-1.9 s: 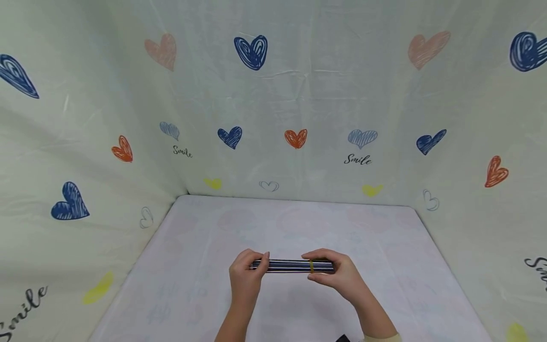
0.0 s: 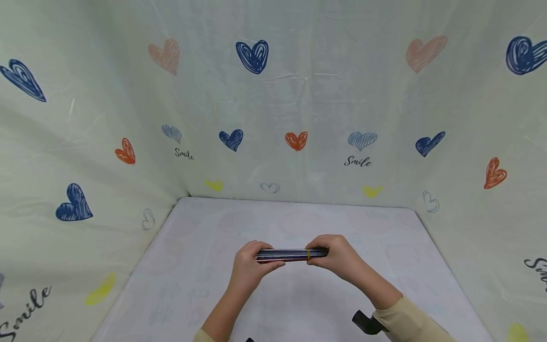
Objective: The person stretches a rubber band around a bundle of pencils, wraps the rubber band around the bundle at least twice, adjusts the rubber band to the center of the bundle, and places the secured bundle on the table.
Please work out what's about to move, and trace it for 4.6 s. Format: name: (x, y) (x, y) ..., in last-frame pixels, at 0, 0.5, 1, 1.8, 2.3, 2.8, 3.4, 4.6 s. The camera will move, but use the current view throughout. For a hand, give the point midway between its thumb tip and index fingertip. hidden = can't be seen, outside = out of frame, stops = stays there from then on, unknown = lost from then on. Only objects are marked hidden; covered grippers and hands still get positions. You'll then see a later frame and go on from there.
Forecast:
yellow rubber band: (309, 255) (308, 255) (305, 262) (307, 259) (305, 262) (306, 262) (304, 265) (298, 261)
left hand: (276, 261) (284, 262) (281, 268) (284, 266) (285, 268) (286, 268) (286, 271) (276, 263)
right hand: (305, 261) (299, 262) (304, 268) (297, 267) (301, 269) (296, 268) (300, 272) (310, 268)

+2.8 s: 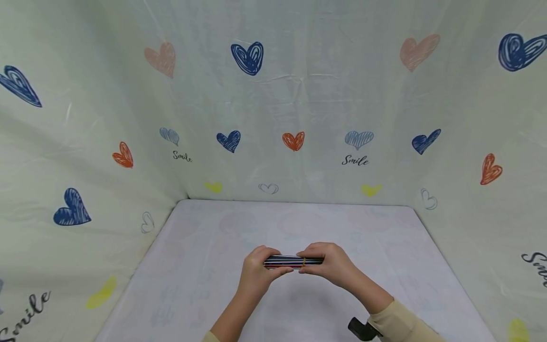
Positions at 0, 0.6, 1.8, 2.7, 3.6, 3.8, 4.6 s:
bundle of striped pencils: (293, 261) (294, 264) (295, 261) (297, 255) (295, 247) (297, 249) (296, 261)
yellow rubber band: (304, 261) (303, 264) (297, 261) (300, 255) (299, 247) (299, 249) (298, 261)
left hand: (285, 268) (284, 271) (275, 264) (270, 250) (273, 239) (277, 243) (271, 259)
right hand: (295, 267) (299, 272) (309, 267) (317, 257) (314, 247) (315, 248) (311, 263)

